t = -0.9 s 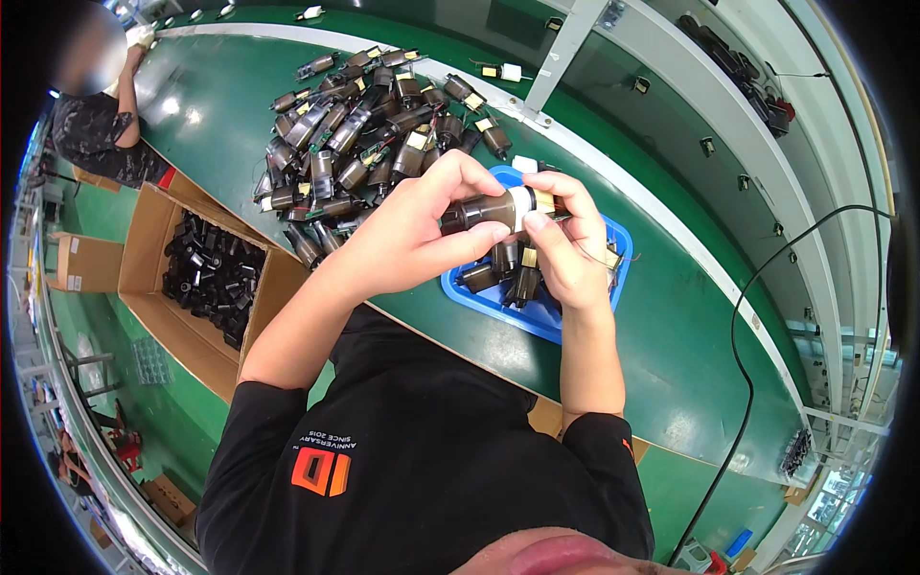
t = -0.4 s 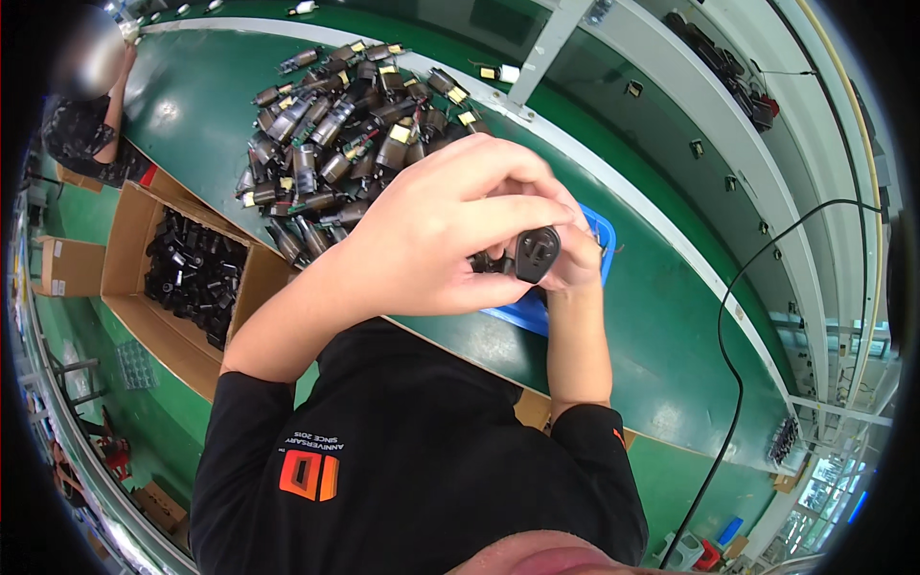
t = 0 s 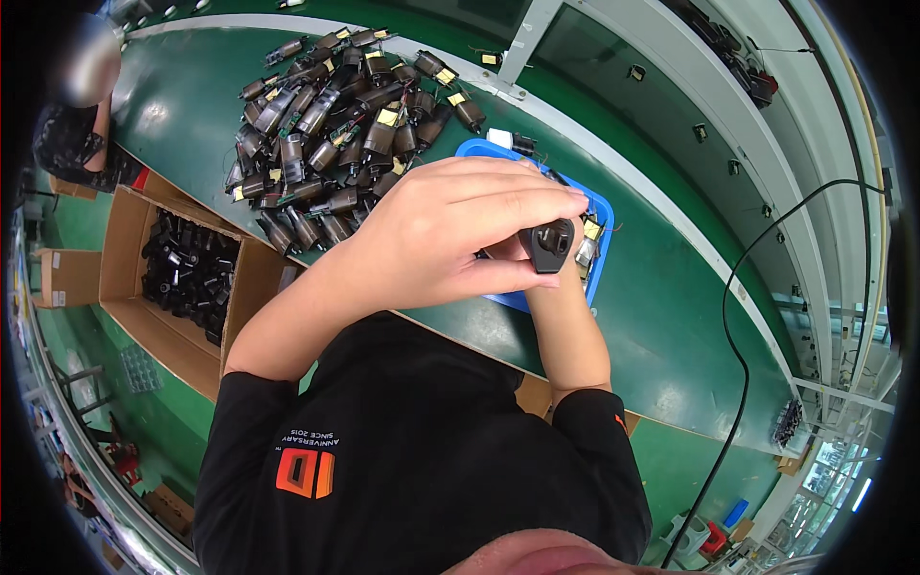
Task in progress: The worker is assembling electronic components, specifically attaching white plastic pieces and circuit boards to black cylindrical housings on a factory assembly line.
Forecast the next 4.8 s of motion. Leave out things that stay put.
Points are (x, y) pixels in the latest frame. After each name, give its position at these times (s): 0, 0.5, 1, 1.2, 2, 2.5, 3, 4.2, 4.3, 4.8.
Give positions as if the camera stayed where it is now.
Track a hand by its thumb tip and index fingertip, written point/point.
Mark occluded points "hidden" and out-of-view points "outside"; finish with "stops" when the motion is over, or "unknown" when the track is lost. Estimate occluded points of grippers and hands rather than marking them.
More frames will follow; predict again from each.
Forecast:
dark translucent cylindrical housing: (548, 243) (548, 237) (491, 216) (520, 237) (564, 220) (578, 208) (567, 217) (659, 148) (617, 165) hidden
white motor module with circuit board: (496, 60) (496, 60) (496, 60) (496, 60) (496, 60) (496, 60) (496, 60) (496, 60) (496, 60) (632, 144)
left hand: (544, 264)/(576, 203) (544, 259)/(571, 199) (506, 233)/(523, 171) (504, 241)/(537, 170) (553, 271)/(541, 131) (531, 198)/(548, 136) (529, 198)/(550, 126) (172, 244)/(170, 238) (204, 261)/(196, 254) (257, 291)/(247, 281)
right hand: (540, 205)/(520, 178) (543, 199)/(512, 165) (537, 239)/(540, 136) (505, 267)/(518, 156) (561, 275)/(550, 163) (599, 256)/(553, 150) (565, 265)/(552, 161) (638, 160)/(654, 142) (610, 180)/(619, 147) (632, 146)/(630, 124)

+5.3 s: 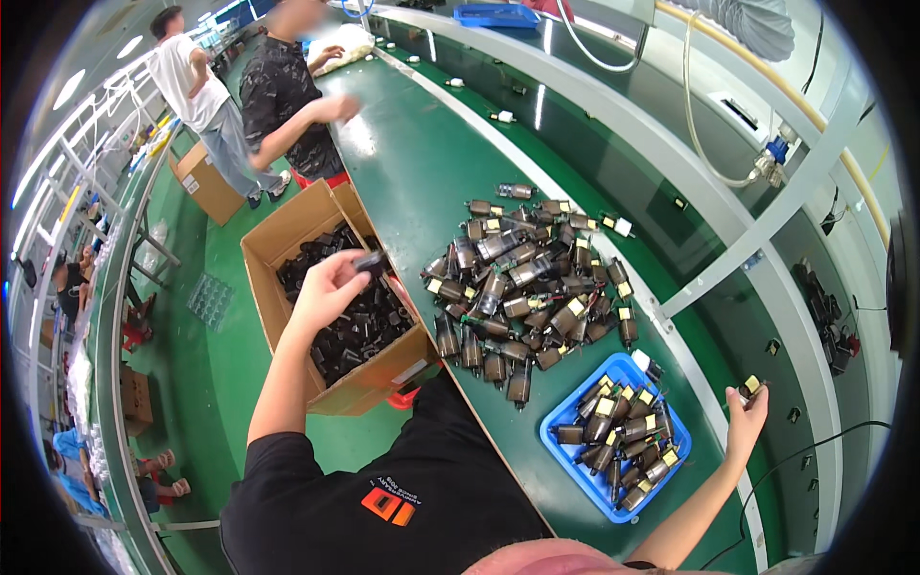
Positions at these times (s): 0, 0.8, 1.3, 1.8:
white motor module with circuit board: (752, 391) (705, 431) (691, 436) (683, 422)
dark translucent cylindrical housing: (368, 263) (578, 389) (609, 401) (616, 405)
left hand: (366, 285)/(364, 267) (575, 418)/(599, 370) (587, 415)/(627, 382) (601, 422)/(641, 385)
right hand: (730, 395)/(745, 383) (659, 449)/(685, 401) (633, 445)/(686, 426) (635, 423)/(675, 402)

